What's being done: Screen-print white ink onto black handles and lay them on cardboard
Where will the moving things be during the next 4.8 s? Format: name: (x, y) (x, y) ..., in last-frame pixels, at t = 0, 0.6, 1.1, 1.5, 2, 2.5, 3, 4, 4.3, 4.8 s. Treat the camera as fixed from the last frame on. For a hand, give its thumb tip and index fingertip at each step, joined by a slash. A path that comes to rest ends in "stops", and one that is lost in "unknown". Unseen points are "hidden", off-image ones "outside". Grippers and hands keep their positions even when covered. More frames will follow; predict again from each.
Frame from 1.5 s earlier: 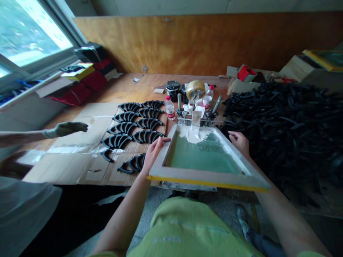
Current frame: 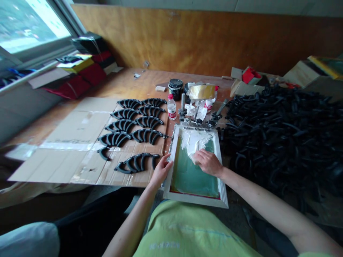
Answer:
screen-printing frame with yellow edge: (196, 164) (204, 139) (209, 127) stops
small ink-covered squeegee: (194, 157) (200, 117) stops
black curved handle: (102, 153) (102, 153) (102, 153) (102, 153) (102, 153) (102, 153) (102, 153) (102, 153) (72, 150) (91, 156)
black curved handle: (120, 168) (120, 168) (120, 168) (120, 168) (122, 159) (121, 157) (119, 158) (123, 152) (120, 154) (120, 154)
black curved handle: hidden (200, 152) (172, 162) (111, 182) (118, 161) (118, 160) (114, 159) (116, 154) stops
nested bunch of black handles: (137, 162) (137, 162) (137, 162) (137, 162) (122, 156) (124, 155) (128, 158) (132, 152) stops
left hand: (173, 161)/(171, 155) (166, 129)/(171, 127) (179, 166)/(181, 169) (115, 179)/(124, 183) (118, 160)/(119, 168) (122, 157)/(116, 165) (121, 159)/(113, 165) (135, 159)/(128, 152) (110, 156)/(108, 156) (104, 163)/(102, 164)
right hand: (196, 158)/(194, 158) (221, 136)/(220, 134) (183, 177)/(182, 172) (154, 172)/(152, 170) (135, 168)/(136, 162) (137, 166)/(137, 161) (138, 167)/(137, 161) stops

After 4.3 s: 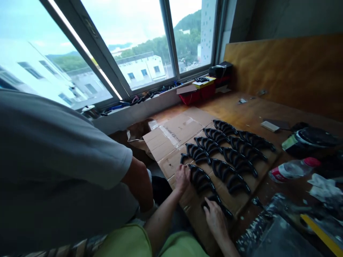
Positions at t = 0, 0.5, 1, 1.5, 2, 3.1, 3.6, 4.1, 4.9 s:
screen-printing frame with yellow edge: (327, 236) (327, 236) (327, 236) (327, 236) (327, 236) (327, 236) (327, 236) hidden outside
black curved handle: (182, 159) (180, 163) (184, 166) (178, 160) (174, 157) stops
black curved handle: (195, 173) (195, 173) (195, 174) (186, 164) (181, 160) stops
black curved handle: (191, 171) (191, 171) (191, 170) (183, 162) (177, 158) stops
nested bunch of black handles: (204, 183) (204, 183) (203, 181) (194, 172) (188, 167) stops
black curved handle: (216, 201) (214, 200) (214, 199) (212, 198) (219, 214) stops
black curved handle: hidden hidden hidden hidden (211, 200) (234, 226) hidden hidden (224, 219)
left hand: (190, 171)/(188, 168) (181, 169)/(179, 168) (196, 183)/(191, 175) (195, 180)/(191, 172) (204, 194)/(200, 185) (234, 249)/(227, 234) (276, 247)/(267, 231) outside outside
right hand: (207, 207)/(205, 198) (207, 206)/(205, 198) (205, 207)/(205, 197) (205, 207)/(205, 198) (208, 223)/(207, 211) outside outside outside outside

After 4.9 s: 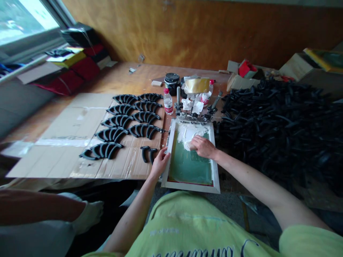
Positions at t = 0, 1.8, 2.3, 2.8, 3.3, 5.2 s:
screen-printing frame with yellow edge: (191, 156) (205, 123) (205, 123) (197, 152) (191, 155) (203, 124)
small ink-covered squeegee: (192, 145) (199, 113) (199, 113) (199, 113) (191, 131) (198, 111)
black curved handle: hidden (217, 138) (204, 142) hidden hidden hidden
left hand: (170, 154)/(168, 149) (139, 158)/(137, 164) (146, 134)/(151, 136) (162, 138)/(168, 138) (169, 153)/(167, 147) unknown
right hand: (196, 146)/(192, 146) (221, 147)/(216, 146) (210, 145)/(208, 140) unknown

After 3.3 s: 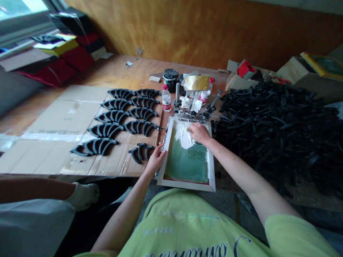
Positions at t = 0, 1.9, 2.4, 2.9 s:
screen-printing frame with yellow edge: (188, 153) (202, 122) (202, 122) (194, 150)
small ink-covered squeegee: (190, 129) (195, 107) stops
right hand: (191, 133)/(190, 133) (224, 153)/(222, 153) (202, 147)/(200, 142) (213, 137)/(211, 137)

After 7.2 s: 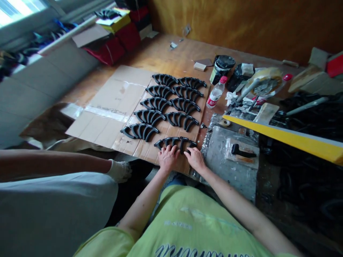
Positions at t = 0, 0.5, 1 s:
left hand: (179, 151)/(177, 146) (180, 150)/(177, 146) (170, 156)/(168, 149)

